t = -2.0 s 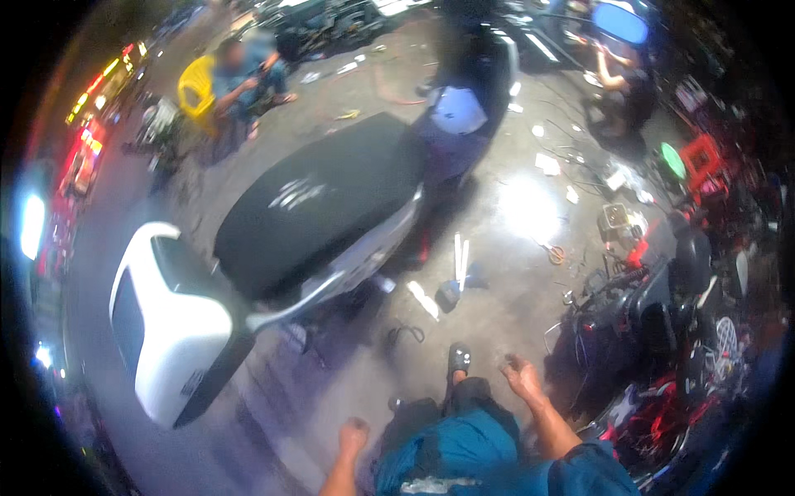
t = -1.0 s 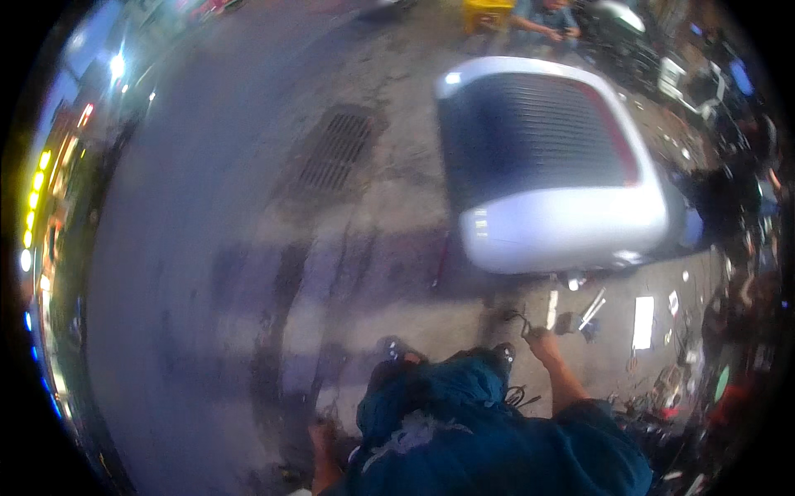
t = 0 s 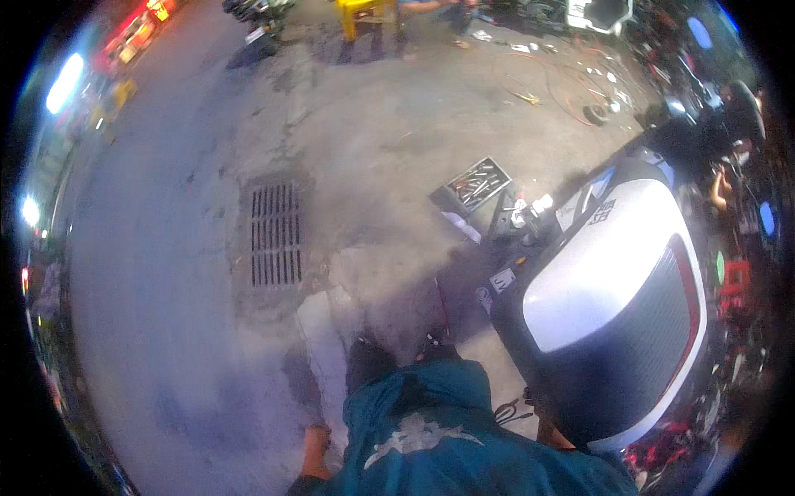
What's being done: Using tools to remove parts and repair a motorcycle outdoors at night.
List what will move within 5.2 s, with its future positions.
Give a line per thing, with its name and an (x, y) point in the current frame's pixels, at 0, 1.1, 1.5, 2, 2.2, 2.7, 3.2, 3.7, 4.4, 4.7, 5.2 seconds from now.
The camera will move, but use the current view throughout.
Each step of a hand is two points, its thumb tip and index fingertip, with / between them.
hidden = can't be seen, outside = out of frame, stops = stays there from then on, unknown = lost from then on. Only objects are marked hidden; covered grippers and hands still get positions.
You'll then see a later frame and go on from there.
silver T-handle socket wrench: hidden hidden (595, 90) (595, 90) (595, 90) (595, 90) (595, 90) (595, 90) (611, 71) (599, 37) (563, 32)
left hand: (325, 429)/(324, 429) (297, 182)/(293, 185) (339, 96)/(335, 97) (500, 43)/(497, 45) (533, 41)/(528, 44) (568, 45)/(566, 46) (568, 47)/(567, 49) (567, 51)/(566, 53) (572, 34)/(568, 37) (567, 30)/(560, 33) (551, 52)/(551, 58)
right hand: (522, 381)/(521, 383) (495, 216)/(498, 219) (485, 156)/(487, 168) (520, 160)/(518, 163) (580, 108)/(580, 113) (590, 68)/(589, 73) (584, 87)/(583, 91) (582, 101)/(582, 105) (617, 83)/(619, 83) (595, 46)/(594, 49) (568, 33)/(564, 38)

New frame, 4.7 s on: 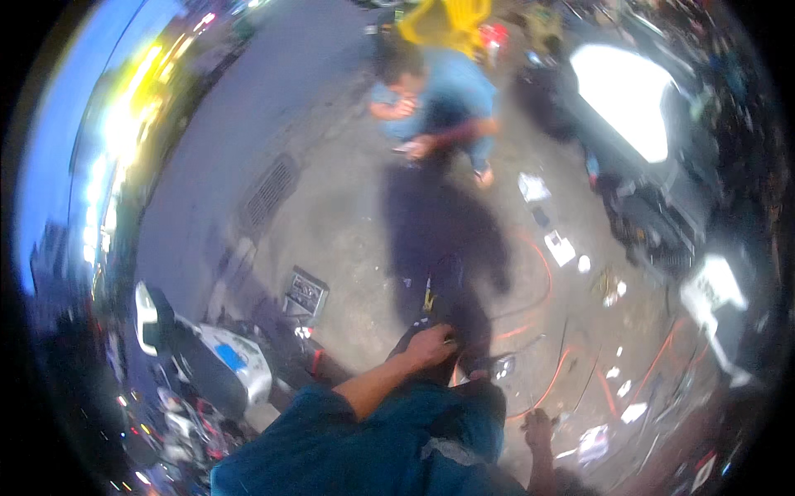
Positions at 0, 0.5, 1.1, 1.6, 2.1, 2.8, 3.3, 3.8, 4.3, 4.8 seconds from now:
silver T-handle socket wrench: (549, 424) (317, 315) (250, 251) (264, 306) (234, 276) (251, 276) (210, 281) (208, 281) (206, 281) (190, 311)
left hand: (451, 342)/(444, 329) (293, 303)/(297, 306) (245, 270)/(251, 272) (279, 305)/(283, 308) (245, 266)/(248, 271) (258, 269)/(261, 275) (213, 278)/(217, 280) (215, 283)/(217, 279) (206, 281)/(206, 278) (189, 313)/(193, 309)
right hand: (519, 414)/(521, 411) (340, 329)/(346, 325) (292, 203)/(298, 196) (257, 163)/(262, 161) (299, 164)/(303, 163) (222, 204)/(227, 203) (233, 206)/(237, 207) (185, 262)/(189, 259) (182, 317)/(185, 320) (181, 341)/(184, 342)

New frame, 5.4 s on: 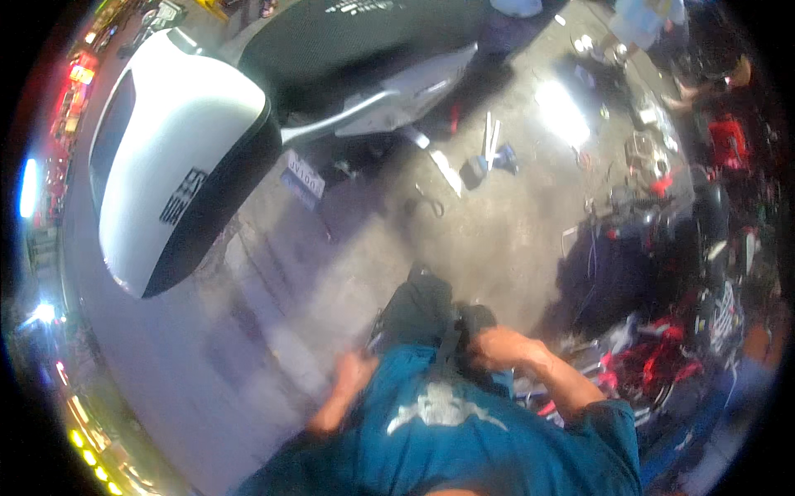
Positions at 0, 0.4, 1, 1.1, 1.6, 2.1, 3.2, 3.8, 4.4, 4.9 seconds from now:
silver T-handle socket wrench: (374, 343) (419, 346) (420, 180) (422, 180) (424, 184) (420, 182) (419, 184) (419, 184) (416, 185) (417, 190)
left hand: (375, 362)/(366, 358) (429, 386)/(422, 382) (448, 215)/(441, 213) (446, 209)/(438, 206) (443, 205)/(437, 201) (435, 196)/(429, 193) (440, 192)/(434, 188) (429, 200)/(431, 192) (440, 206)/(428, 212) (455, 207)/(443, 205)
right hand: (475, 360)/(477, 351) (480, 303)/(481, 300) (412, 175)/(410, 173) (412, 169)/(411, 170) (406, 167)/(412, 168) (398, 161)/(399, 160) (434, 221)/(439, 217) (417, 171)/(413, 169) (409, 186)/(411, 194) (416, 192)/(415, 195)

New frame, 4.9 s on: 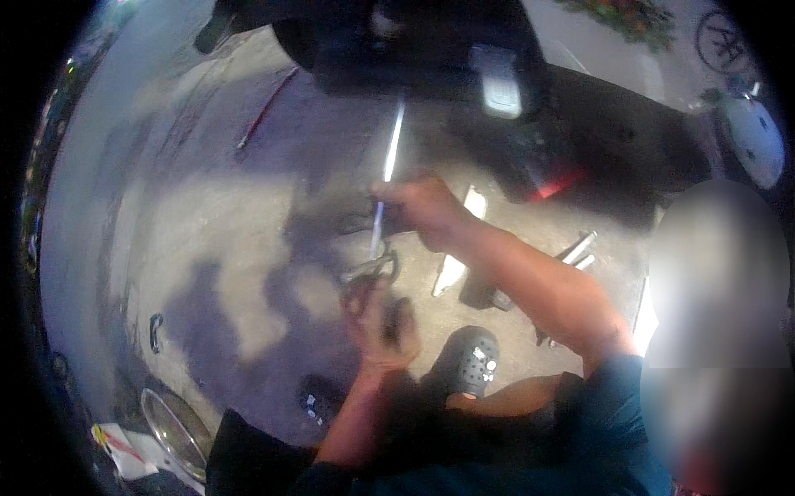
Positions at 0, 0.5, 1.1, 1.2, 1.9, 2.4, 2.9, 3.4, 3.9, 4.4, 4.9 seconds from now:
left hand: (414, 300)/(393, 268) (402, 254)/(441, 242) (382, 243)/(436, 236) (376, 258)/(452, 230) (399, 286)/(431, 235) (357, 256)/(408, 243) (391, 258)/(408, 255) (413, 288)/(395, 266) (383, 272)/(368, 249) (415, 299)/(409, 291) (390, 262)/(385, 242)
right hand: (380, 184)/(375, 190) (393, 164)/(386, 185) (393, 168)/(384, 179) (402, 172)/(398, 180) (396, 174)/(390, 186) (394, 170)/(381, 184) (374, 173)/(379, 187) (380, 175)/(390, 185) (378, 165)/(381, 175) (378, 178)/(380, 190) (376, 164)/(372, 176)

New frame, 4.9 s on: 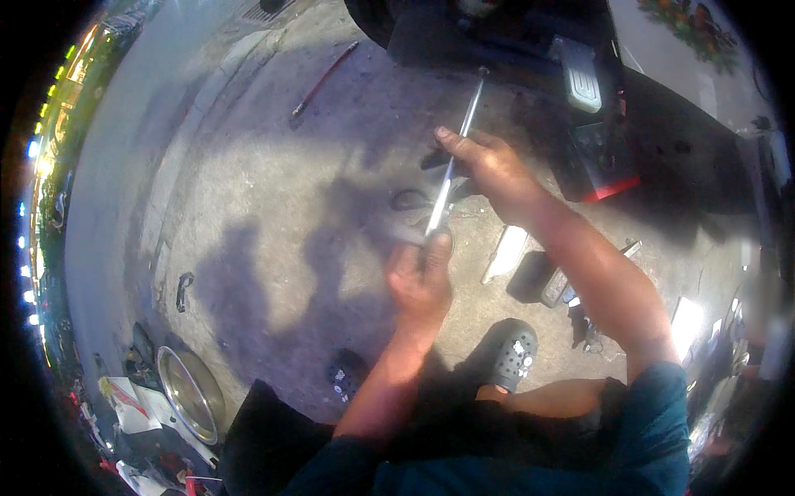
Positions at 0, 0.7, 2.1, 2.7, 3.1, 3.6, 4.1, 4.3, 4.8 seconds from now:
silver T-handle socket wrench: (453, 161) (449, 167) (478, 172) (430, 188) (456, 196) (469, 180) (448, 195) (444, 204) (422, 272)
black plastic swingarm cover: (479, 58) (479, 58) (479, 58) (479, 58) (479, 58) (479, 58) (479, 58) (495, 71) (486, 76)
left hand: (450, 241)/(442, 220) (418, 252)/(401, 238) (471, 271)/(442, 239) (292, 165)/(274, 132) (477, 136)/(451, 139) (495, 120)/(476, 131) (483, 133)/(478, 141) (476, 144)/(474, 151) (430, 237)/(421, 241)
right hand: (442, 137)/(434, 151) (416, 142)/(432, 145) (445, 148)/(463, 182) (411, 175)/(445, 158) (442, 184)/(434, 183) (446, 186)/(452, 189) (556, 75)/(523, 76) (566, 64)/(540, 57) (546, 63)/(532, 67)

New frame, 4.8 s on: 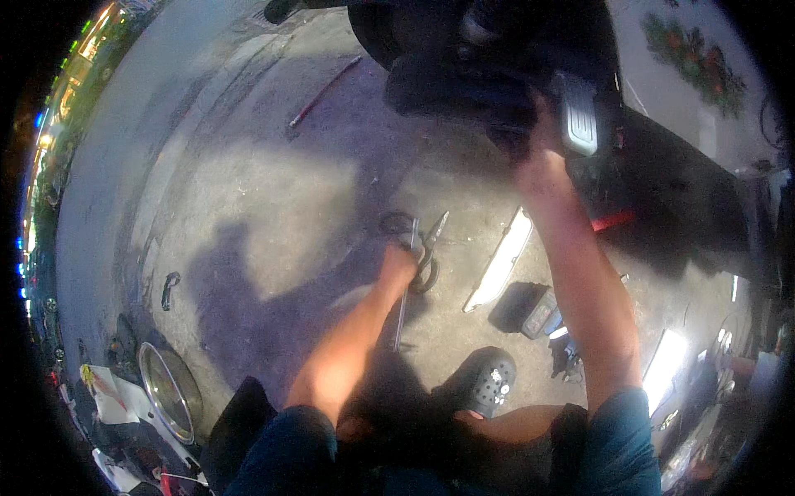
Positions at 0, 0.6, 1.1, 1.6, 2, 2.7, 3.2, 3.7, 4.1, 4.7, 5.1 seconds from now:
black plastic swingarm cover: (478, 102) (491, 116) (511, 145) (490, 146) (489, 143) (488, 121) (490, 132) (496, 129) (501, 137) (504, 139) (480, 124)
left hand: (416, 253)/(407, 256) (404, 82)/(414, 83) (398, 114)/(397, 108) (373, 113)/(371, 99) (393, 102)/(395, 113) (403, 89)/(401, 91) (409, 98)/(414, 88) (412, 86)/(405, 73) (407, 73)/(418, 77) (423, 97)/(429, 88) (412, 106)/(415, 86)
right hand: (535, 91)/(523, 95) (585, 139)/(561, 125) (607, 145)/(582, 134) (606, 129)/(585, 120) (611, 123)/(586, 113) (581, 138)/(584, 114) (584, 145)/(591, 118) (588, 158)/(597, 140) (597, 144)/(576, 140) (592, 126)/(593, 115) (567, 151)/(578, 104)

